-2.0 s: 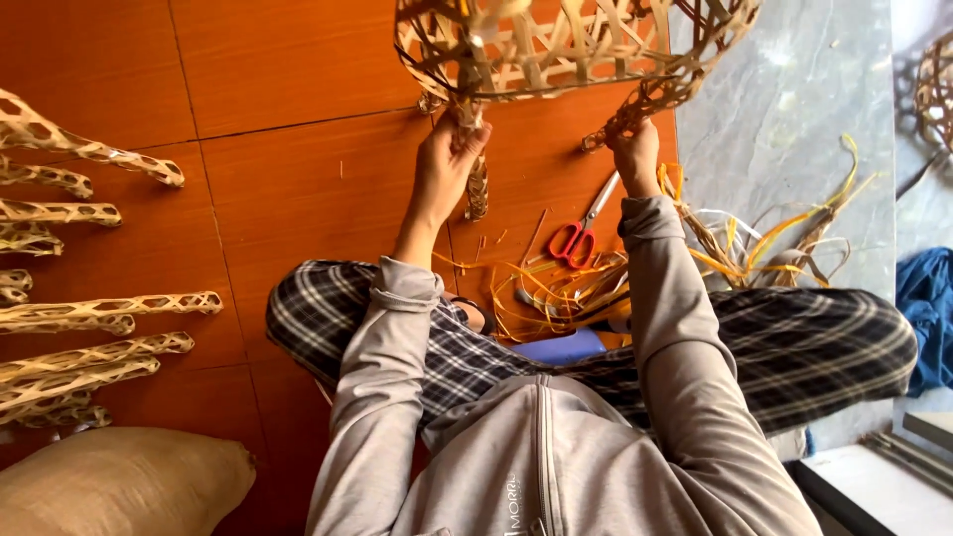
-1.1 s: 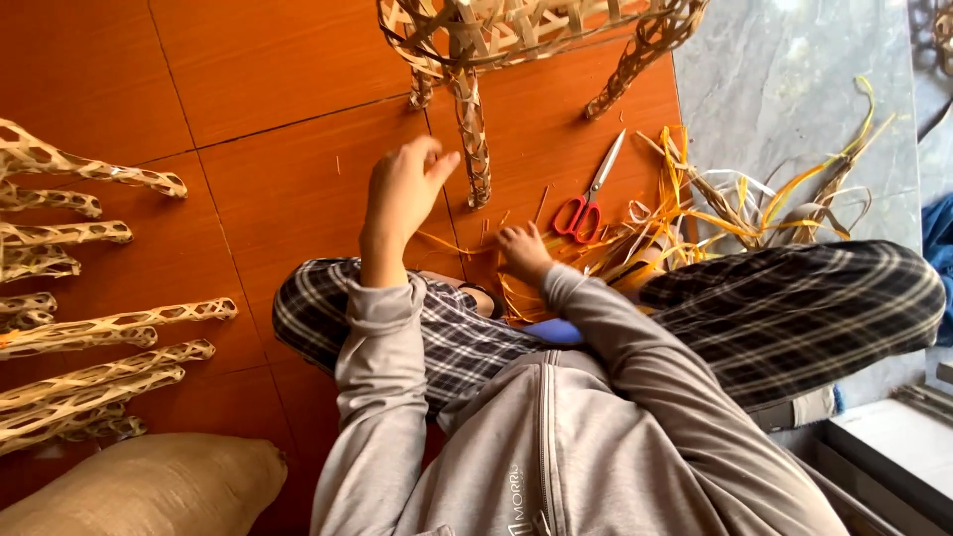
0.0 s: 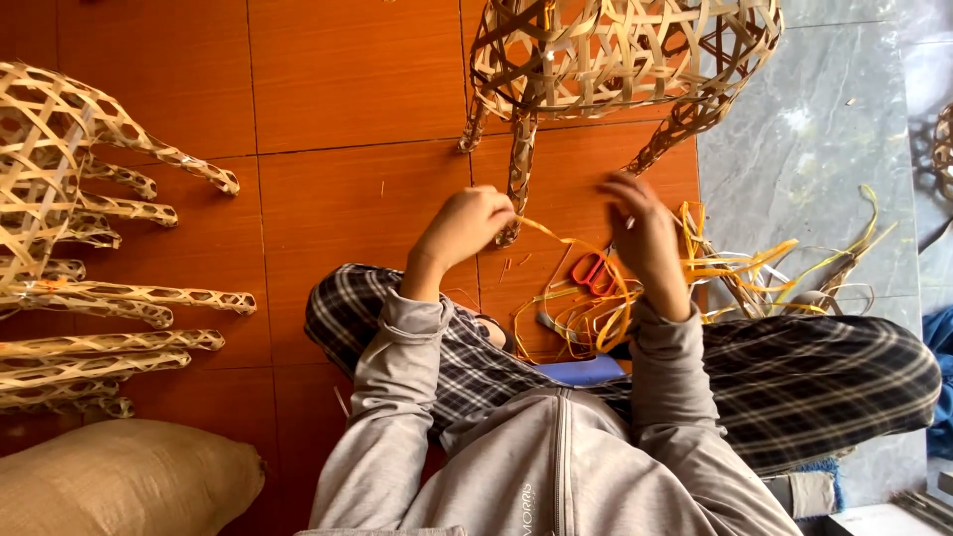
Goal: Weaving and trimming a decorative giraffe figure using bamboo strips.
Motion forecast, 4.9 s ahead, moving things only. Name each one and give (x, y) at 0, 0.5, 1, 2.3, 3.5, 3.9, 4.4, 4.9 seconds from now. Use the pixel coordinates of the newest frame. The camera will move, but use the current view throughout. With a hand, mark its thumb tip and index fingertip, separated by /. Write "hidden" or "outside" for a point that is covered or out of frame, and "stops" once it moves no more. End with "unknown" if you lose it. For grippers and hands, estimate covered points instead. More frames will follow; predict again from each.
woven bamboo giraffe figure: (610, 57) (610, 57) (610, 57) (612, 12) (634, 21) (638, 22) (649, 7) (650, 15)
long yellow tying strip: (558, 237) (542, 202) (559, 127) (557, 124) (554, 116) (557, 117) (556, 118) (553, 166)
left hand: (512, 212)/(509, 213) (522, 199)/(518, 196) (514, 91)/(515, 54) (547, 83)/(545, 70) (529, 108)/(545, 83) (527, 112)/(533, 95) (537, 125)/(528, 123) (558, 141)/(553, 132)
right hand: (620, 211)/(607, 185) (552, 211)/(554, 209) (579, 138)/(587, 146) (561, 129)/(571, 145) (552, 130)/(545, 118) (551, 135)/(549, 130) (561, 137)/(577, 92) (575, 168)/(582, 108)

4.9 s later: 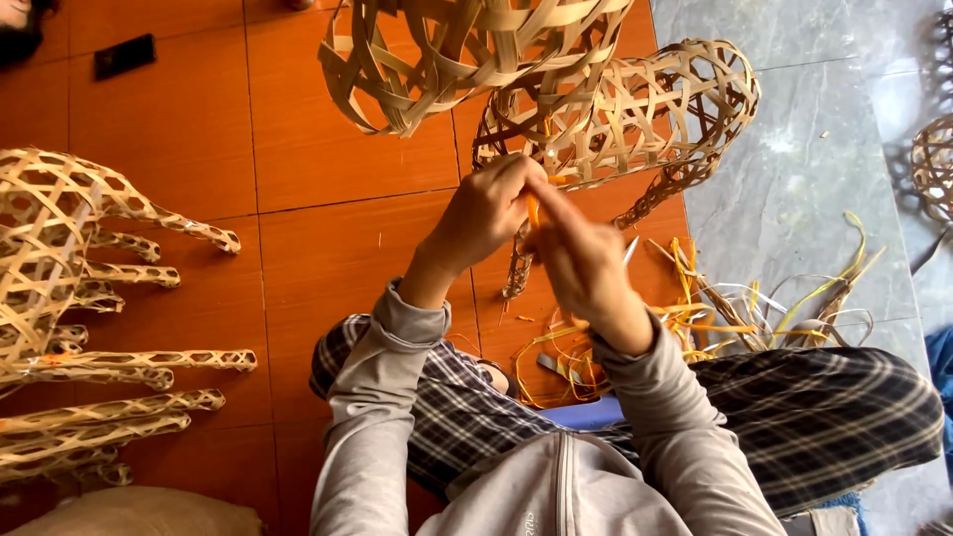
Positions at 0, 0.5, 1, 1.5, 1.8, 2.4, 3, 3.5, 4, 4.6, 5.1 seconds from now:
woven bamboo giraffe figure: (596, 98) (593, 105) (592, 109) (597, 99) (594, 93) (600, 78) (585, 79) (591, 92) (597, 85) (606, 84) (615, 97)
long yellow tying strip: (533, 211) (527, 230) (537, 231) (533, 246) (530, 242) (577, 244) (599, 196) (573, 179) (572, 166) (575, 218) (571, 185)
left hand: (537, 187)/(532, 180) (535, 194)/(527, 185) (530, 190)/(533, 177) (542, 197)/(530, 201) (562, 196)/(542, 193) (572, 179)/(566, 153) (570, 190)/(569, 175) (570, 182)/(570, 166) (569, 179)/(560, 133) (553, 177)/(547, 160) (560, 182)/(545, 185)
right hand: (554, 213)/(556, 159) (551, 193)/(556, 183) (554, 181)/(550, 167) (585, 172)/(587, 175) (588, 169)/(586, 173) (578, 171)/(571, 163) (620, 187)/(608, 180) (575, 180)/(573, 180) (579, 169)/(575, 166) (574, 163)/(568, 157) (563, 205)/(565, 217)

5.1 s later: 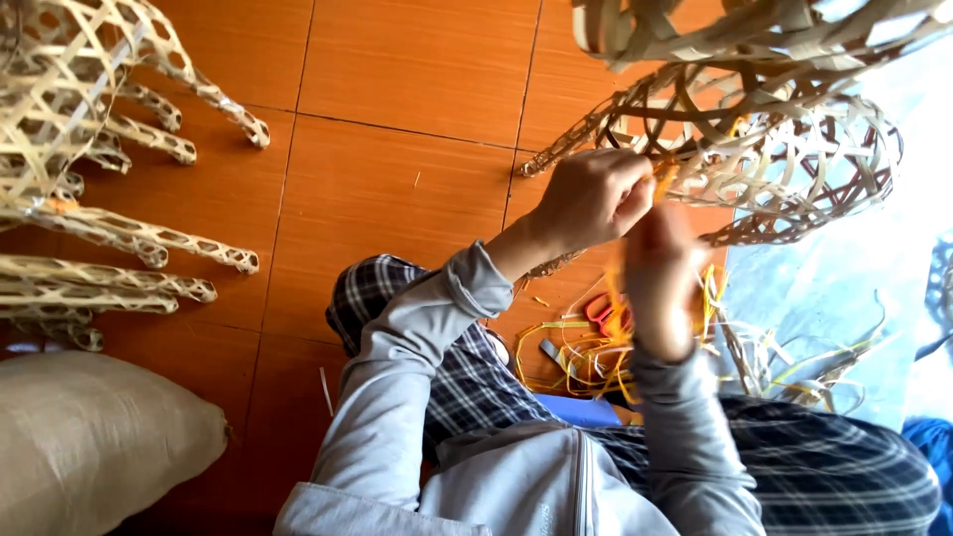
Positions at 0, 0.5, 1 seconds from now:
long yellow tying strip: (660, 191) (585, 275) (590, 280)
right hand: (639, 208)/(637, 221) (614, 297)/(618, 306) (597, 309)/(633, 302)

